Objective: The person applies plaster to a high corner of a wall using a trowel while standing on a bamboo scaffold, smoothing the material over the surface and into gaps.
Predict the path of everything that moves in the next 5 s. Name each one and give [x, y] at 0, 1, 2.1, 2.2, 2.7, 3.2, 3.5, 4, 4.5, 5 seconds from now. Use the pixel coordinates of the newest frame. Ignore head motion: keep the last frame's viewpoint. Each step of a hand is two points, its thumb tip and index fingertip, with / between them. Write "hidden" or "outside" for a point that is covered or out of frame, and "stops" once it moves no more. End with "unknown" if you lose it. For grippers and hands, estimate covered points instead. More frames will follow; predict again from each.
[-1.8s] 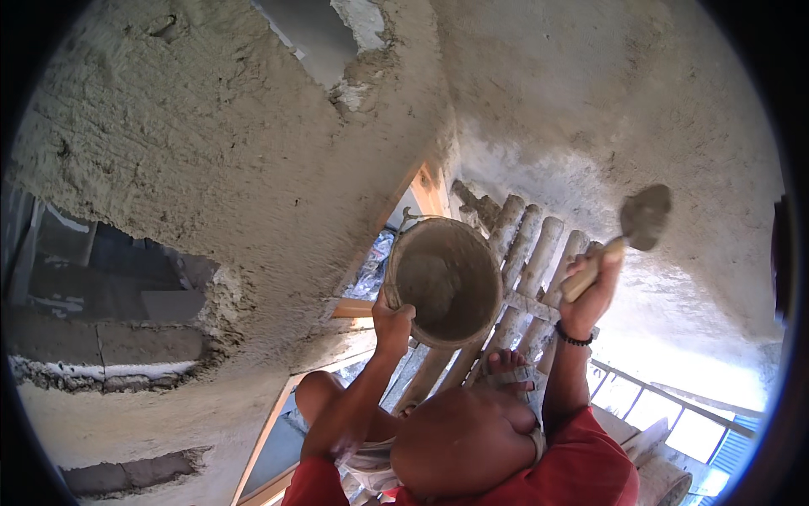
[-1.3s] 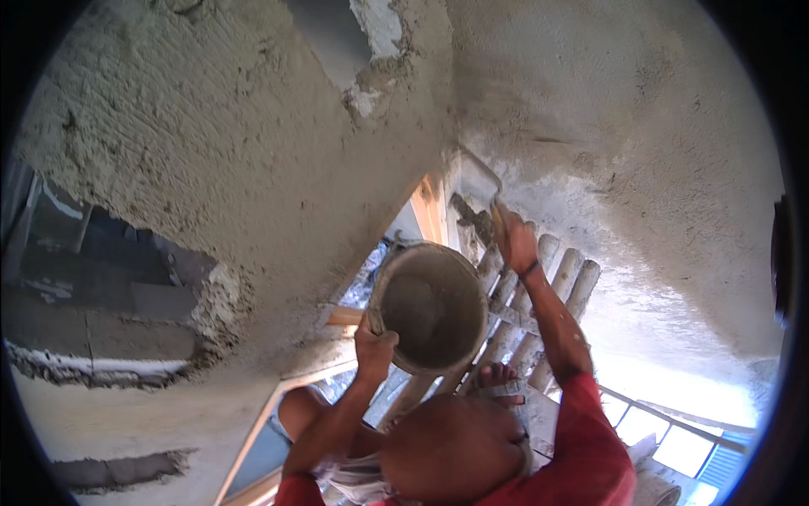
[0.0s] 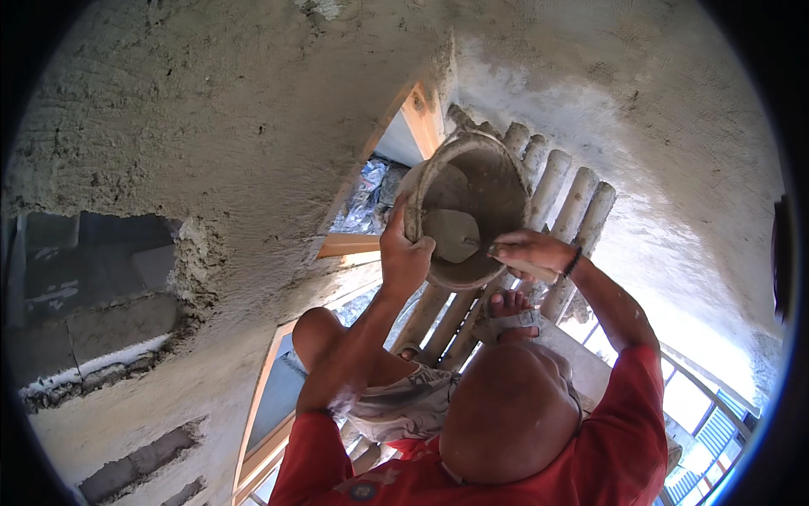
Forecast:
round mortar bucket: [468, 211] [418, 237] [443, 227] [438, 225] [492, 204] [539, 191] [561, 184] [563, 190] [571, 182] [549, 183]
wooden-handled trowel: [485, 248] [644, 194] [528, 173] [526, 178] [592, 202] [617, 201] [608, 183] [603, 183] [608, 175] hidden
left hand: [426, 240]/[412, 197] [385, 268]/[376, 236] [405, 257]/[399, 223] [402, 256]/[393, 224] [441, 242]/[432, 204] [485, 221]/[485, 182] [504, 209]/[500, 173] [525, 216]/[511, 199] [519, 197]/[491, 194] [250, 456]/[203, 457]
right hand: [498, 253]/[493, 257] [610, 187]/[619, 175] [526, 213]/[525, 191] [522, 226]/[523, 200] [580, 263]/[588, 232] [615, 251]/[618, 225] [605, 195]/[603, 181] [628, 260]/[628, 261] [636, 210]/[638, 198] [499, 189]/[498, 187]

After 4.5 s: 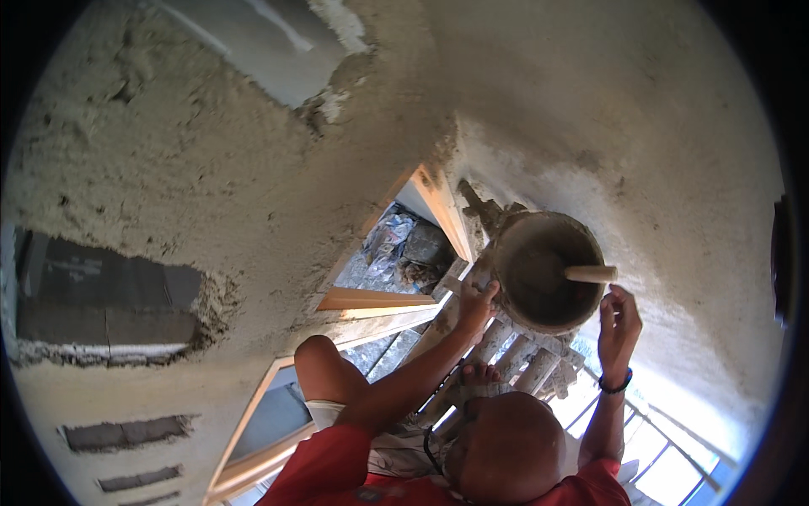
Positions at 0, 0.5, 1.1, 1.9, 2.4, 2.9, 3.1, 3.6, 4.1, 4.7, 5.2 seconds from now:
round mortar bucket: [547, 272] [516, 272] stops
wooden-handled trowel: [569, 273] hidden hidden hidden hidden [549, 282] stops
long wooden screed board: hidden outside outside outside outside [276, 460] [289, 446] [320, 354] [339, 316] [344, 319] [340, 310]
left hand: [498, 283]/[477, 275] [222, 440]/[187, 433] unknown
right hand: [604, 305]/[608, 292] [471, 277]/[472, 275] [351, 287]/[354, 276] [363, 293]/[360, 290] [371, 370]/[379, 369] [378, 378]/[369, 394] [395, 363]/[386, 371] [412, 260]/[410, 261] [433, 217]/[430, 221] [432, 225]/[430, 231] [430, 213]/[431, 217]

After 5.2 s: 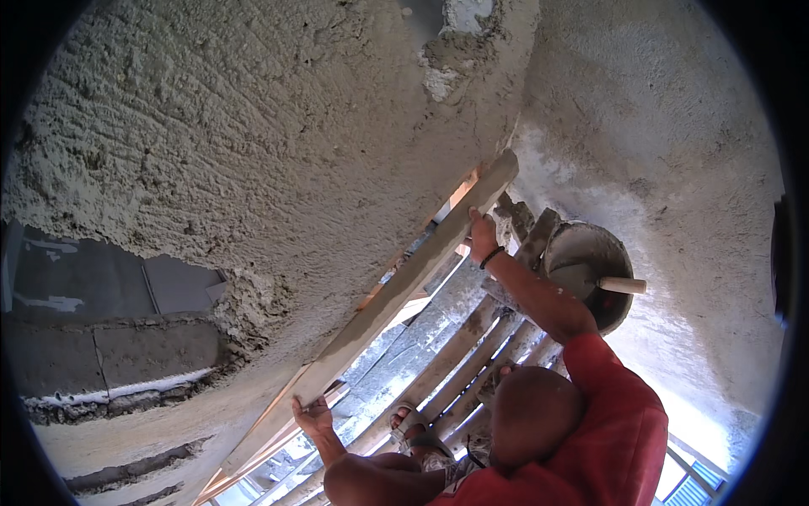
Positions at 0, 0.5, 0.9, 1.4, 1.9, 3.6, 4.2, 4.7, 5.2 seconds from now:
long wooden screed board: [383, 310] [356, 330] [329, 365] [323, 373] [339, 347] [343, 325] [340, 305] [335, 296] [332, 286]
left hand: [289, 400]/[294, 393] [277, 405]/[280, 391] [251, 444]/[253, 431] [248, 445]/[249, 429] [237, 451]/[239, 432] [225, 459]/[222, 459] [217, 461]/[206, 463] [213, 455]/[206, 456] [214, 452]/[202, 457]
right hand: [472, 208]/[469, 211] [488, 192]/[476, 190] [483, 187]/[472, 187] [491, 179]/[475, 180] [478, 182]/[465, 180] [488, 169]/[475, 170] [488, 145]/[472, 143] [490, 126]/[476, 124] [494, 105]/[475, 105]

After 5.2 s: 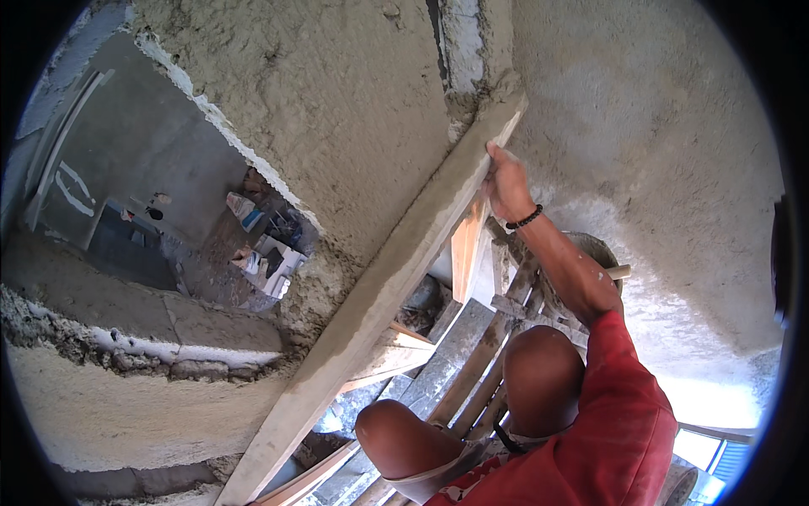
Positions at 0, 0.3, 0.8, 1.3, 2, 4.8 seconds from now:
wooden-handled trowel: [614, 273] [614, 273] [614, 273] [614, 273] [614, 273] [602, 299]
long wooden screed board: [369, 304] [360, 288] [333, 247] [390, 269] [470, 358] hidden
left hand: [231, 494]/[218, 500] [227, 494]/[210, 500] [206, 500]/[211, 494] outside outside unknown
right hand: [489, 144]/[476, 146] [490, 119]/[476, 122] [491, 53]/[472, 58] [553, 85]/[526, 87] [561, 253]/[544, 255] [597, 315]/[592, 300]

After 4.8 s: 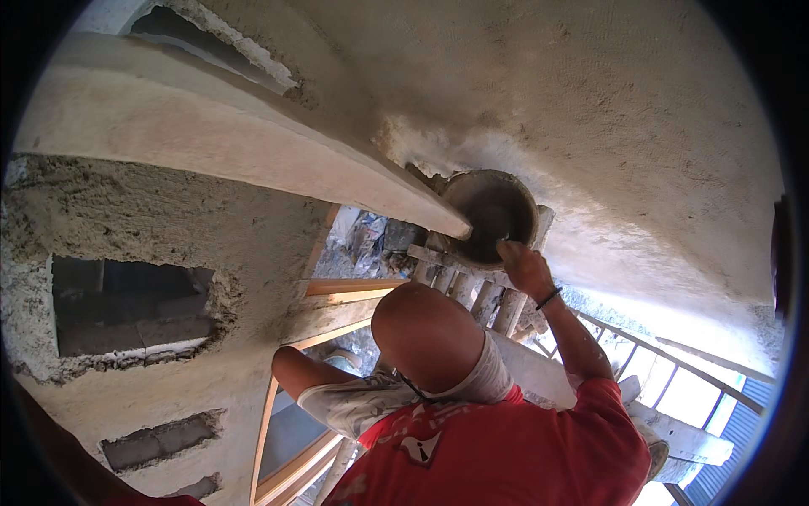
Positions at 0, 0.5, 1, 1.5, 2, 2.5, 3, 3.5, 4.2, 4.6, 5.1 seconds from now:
long wooden screed board: hidden hidden [246, 344] [315, 343] [323, 321] [320, 303] [305, 326] [302, 315] [238, 336] [213, 338] [177, 350]
right hand: [507, 259]/[500, 243] [454, 218]/[437, 243] [388, 194]/[371, 203] [381, 189]/[380, 193] [381, 182]/[384, 186] [379, 172]/[380, 175] [387, 152]/[383, 158] [383, 143]/[388, 138] [310, 110]/[323, 106] [289, 84]/[303, 87] [264, 56]/[281, 54]

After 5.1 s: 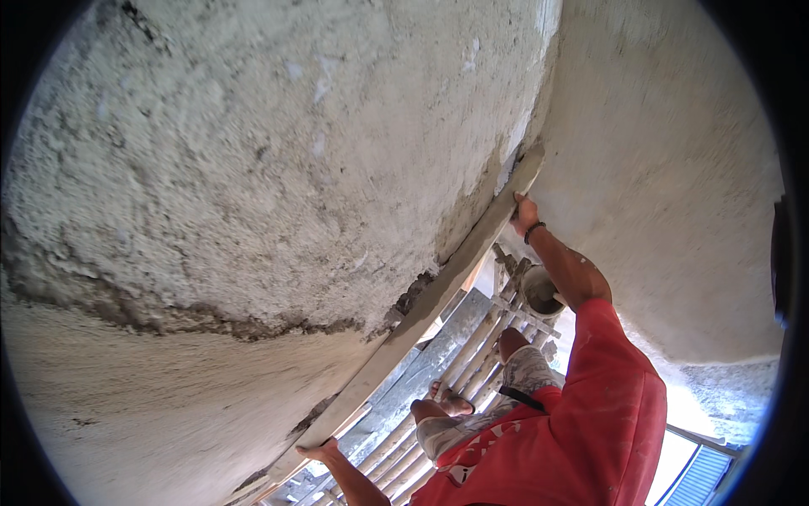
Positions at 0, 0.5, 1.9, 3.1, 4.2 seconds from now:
long wooden screed board: [415, 326] [412, 317] [449, 340] [509, 386] [468, 241]
left hand: [294, 447]/[299, 431] [276, 458]/[281, 440] [260, 496]/[267, 477] unknown
right hand: [514, 192]/[513, 189] [517, 177]/[516, 175] [581, 169]/[573, 163] [562, 280]/[555, 282] [556, 289]/[550, 291]

